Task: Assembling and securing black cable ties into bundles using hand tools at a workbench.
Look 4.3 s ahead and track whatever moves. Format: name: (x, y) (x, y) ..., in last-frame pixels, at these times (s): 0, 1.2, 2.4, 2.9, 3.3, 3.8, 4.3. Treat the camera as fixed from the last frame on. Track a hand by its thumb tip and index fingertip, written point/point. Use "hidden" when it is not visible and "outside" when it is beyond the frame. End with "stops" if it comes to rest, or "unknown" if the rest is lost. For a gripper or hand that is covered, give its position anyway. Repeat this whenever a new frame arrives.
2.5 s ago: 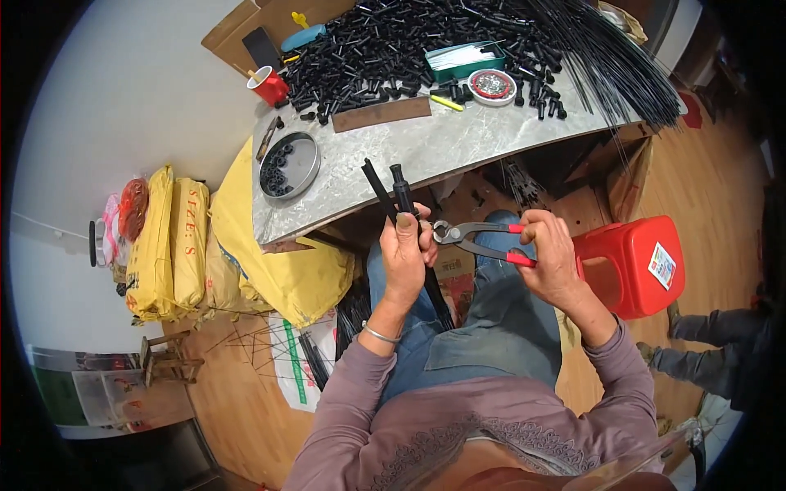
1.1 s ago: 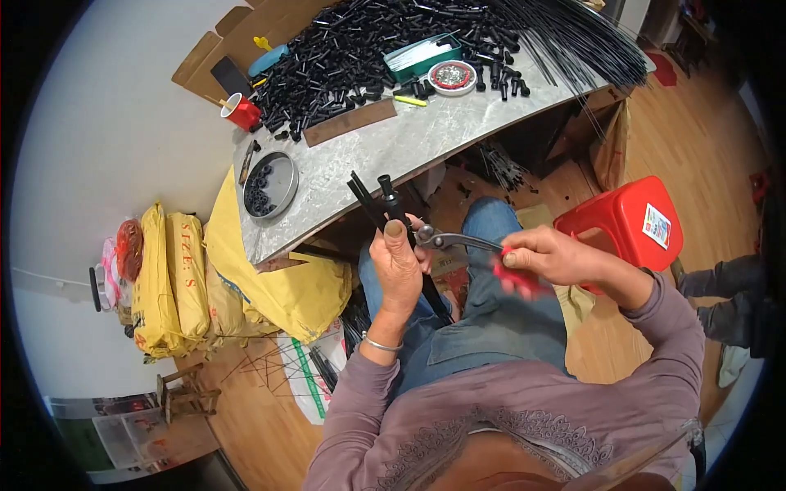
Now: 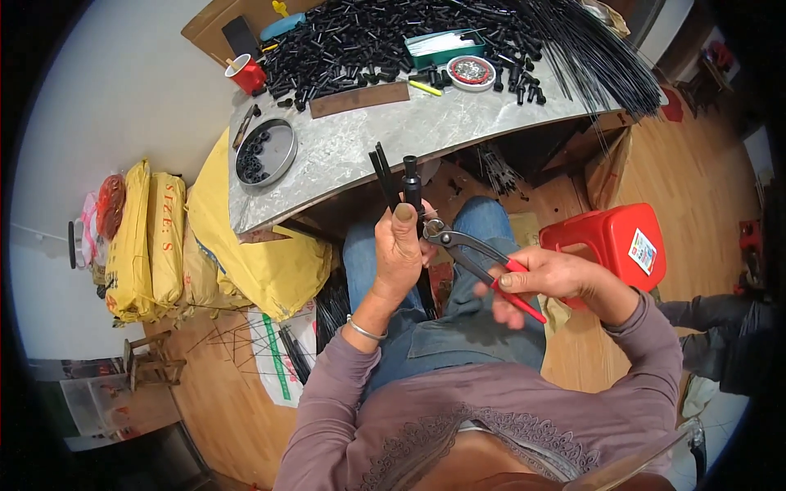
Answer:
red-handled pincers: (479, 259) (485, 243) (484, 232) (486, 238) (493, 253) (485, 262) (483, 262)
left hand: (402, 205)/(431, 217) (410, 200)/(439, 218) (426, 194)/(427, 214) (421, 186)/(439, 204) (418, 198)/(443, 216) (399, 208)/(432, 219) (394, 202)/(430, 216)
right hand: (500, 281)/(488, 299) (508, 278)/(526, 281) (511, 254)/(520, 235) (508, 277)/(499, 260) (519, 307)/(518, 291) (512, 291)/(507, 296) (518, 284)/(510, 295)

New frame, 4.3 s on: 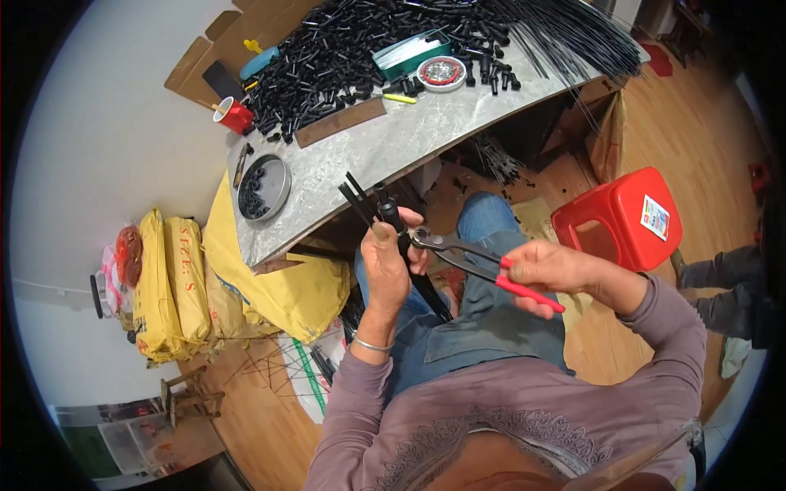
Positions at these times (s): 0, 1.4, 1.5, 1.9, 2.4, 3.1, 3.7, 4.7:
red-handled pincers: (476, 260) (489, 256) (485, 242) (479, 248) (474, 250) (440, 69) (432, 63) (415, 158)
bundle of black rods: (403, 250) (413, 247) (410, 244) (410, 239) (405, 239) (397, 227) (388, 218) (372, 238)
left hand: (375, 219)/(418, 224) (404, 213)/(440, 227) (399, 210)/(435, 224) (394, 204)/(430, 220) (390, 204)/(430, 221) (375, 179)/(408, 192) (369, 176)/(402, 186) (349, 214)/(381, 199)
right hand: (514, 277)/(510, 289) (531, 301)/(524, 290) (520, 272)/(506, 248) (491, 274)/(480, 278) (481, 271)/(491, 292) (450, 80)/(456, 75) (440, 72)/(445, 69) (397, 176)/(403, 195)

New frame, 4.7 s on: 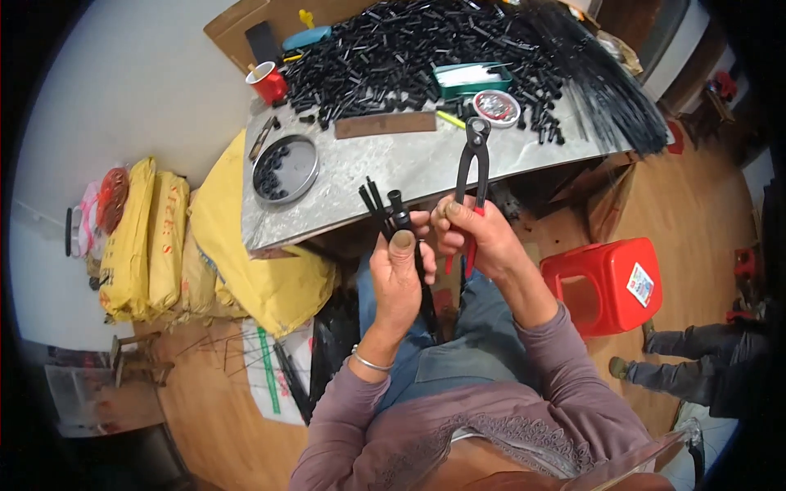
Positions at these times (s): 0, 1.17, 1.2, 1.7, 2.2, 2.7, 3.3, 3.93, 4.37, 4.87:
red-handled pincers: (472, 190) (449, 220) (448, 220) (448, 219) (449, 221) (471, 280) (486, 307) (479, 275) (492, 279) (486, 266)
bundle of black rods: (410, 258) (408, 274) (407, 274) (409, 272) (412, 274) (397, 269) (419, 269) (415, 270) (420, 267) (422, 267)
left hand: (399, 229)/(424, 220) (391, 237)/(420, 225) (392, 237)/(421, 225) (392, 237)/(420, 224) (401, 237)/(428, 225) (372, 224)/(421, 236) (403, 226)/(447, 251) (394, 225)/(435, 249) (402, 222)/(439, 247) (405, 219)/(439, 244)
right hand: (450, 202)/(449, 222) (425, 242)/(412, 241) (425, 241)/(412, 241) (425, 242)/(417, 245) (428, 241)/(419, 240) (472, 295)/(464, 290) (484, 316)/(466, 316) (481, 298)/(495, 294) (492, 297)/(502, 301) (489, 290)/(506, 278)

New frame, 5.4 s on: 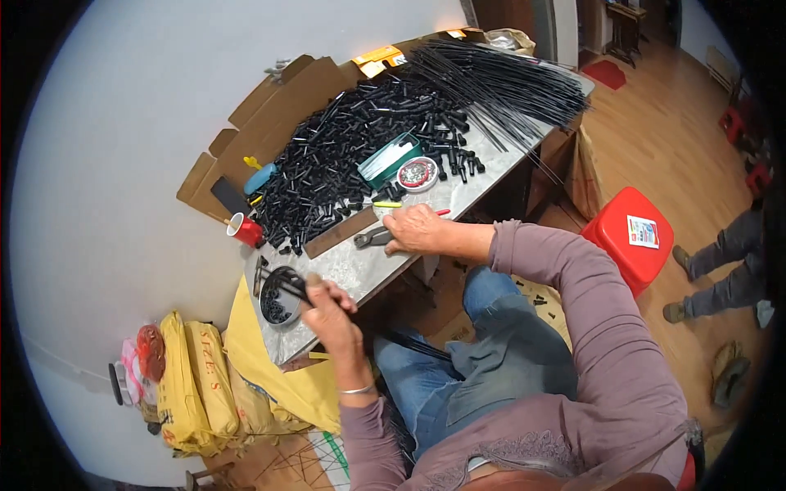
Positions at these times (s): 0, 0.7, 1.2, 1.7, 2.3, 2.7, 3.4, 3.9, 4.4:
bundle of black rods: (366, 325) (355, 311) (458, 288) (415, 332) (420, 336) (424, 336) (431, 334) (436, 333) (421, 333)
left hand: (308, 278)/(324, 288) (228, 320)/(270, 307) (457, 308)/(439, 272) (388, 311)/(397, 301) (400, 311)/(412, 301) (404, 312)/(410, 292) (416, 317)/(415, 295) (421, 321)/(419, 318) (405, 295)/(409, 300)
right hand: (391, 253)/(399, 226) (492, 272)/(441, 273) (445, 310)/(448, 305) (415, 335)/(419, 321) (413, 323)/(417, 317) (415, 317)/(412, 306) (416, 313)/(422, 310) (425, 315)/(427, 316) (415, 296)/(417, 296)

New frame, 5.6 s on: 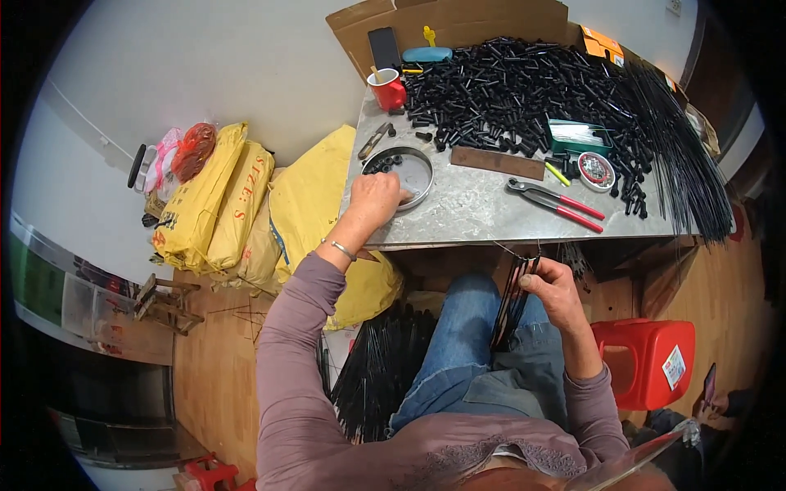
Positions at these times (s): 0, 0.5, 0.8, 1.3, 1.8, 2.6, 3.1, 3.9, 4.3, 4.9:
bundle of black rods: (511, 302) (515, 309) (515, 306) (524, 309) (527, 311) (531, 312) (530, 312) (533, 308) (536, 310) (529, 319)
small black plastic cap: hidden hidden hidden (518, 257) (520, 257) (523, 259) (520, 259) (531, 253) (531, 257) (533, 291)
left hand: (401, 196)/(387, 193) (392, 194)/(391, 191) (449, 196)/(447, 198) (515, 248)/(521, 251) (517, 243)/(519, 250) (518, 248)/(525, 243) (516, 249)/(524, 247) (526, 257)/(528, 244) (532, 267)/(534, 249) (529, 297)/(534, 281)
right hand: (522, 279)/(520, 281) (521, 283)/(520, 286) (516, 276)/(514, 284) (515, 286)/(514, 292) (519, 284)/(517, 291) (523, 283)/(520, 291) (519, 284)/(517, 290) (522, 277)/(519, 283) (534, 278)/(526, 287) (523, 307)/(520, 313)

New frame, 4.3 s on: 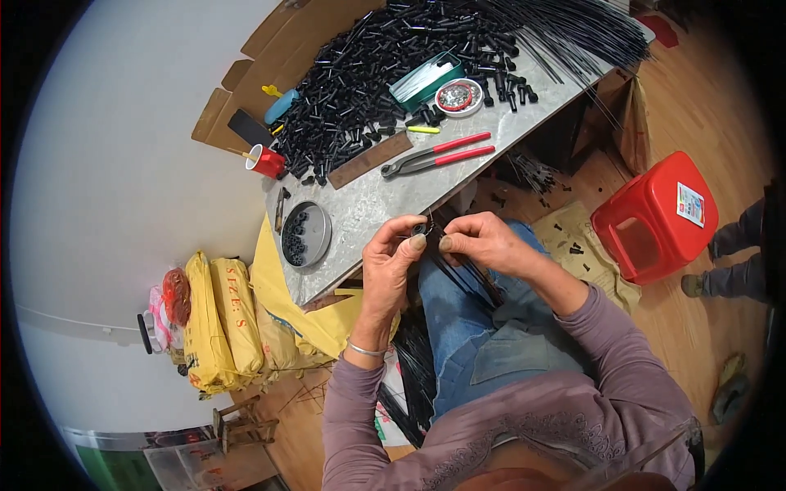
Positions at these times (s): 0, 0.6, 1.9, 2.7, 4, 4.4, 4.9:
bundle of black rods: (462, 270) (461, 281) (468, 276) (476, 296) (445, 297) (449, 301) (444, 307)
small black plastic cap: (420, 231) (440, 259) (404, 232) (421, 267) (408, 264) (401, 273) (385, 287)
left hand: (424, 240)/(421, 220) (436, 268)/(438, 249) (414, 229)/(412, 223) (440, 269)/(441, 265) (387, 268)/(423, 265) (374, 269)/(411, 274) (357, 281)/(395, 283)
right hand: (442, 244)/(444, 253) (451, 274)/(457, 278) (436, 254)/(446, 254) (438, 280)/(449, 281) (429, 252)/(435, 273) (446, 163)/(456, 163) (425, 173)/(435, 160)

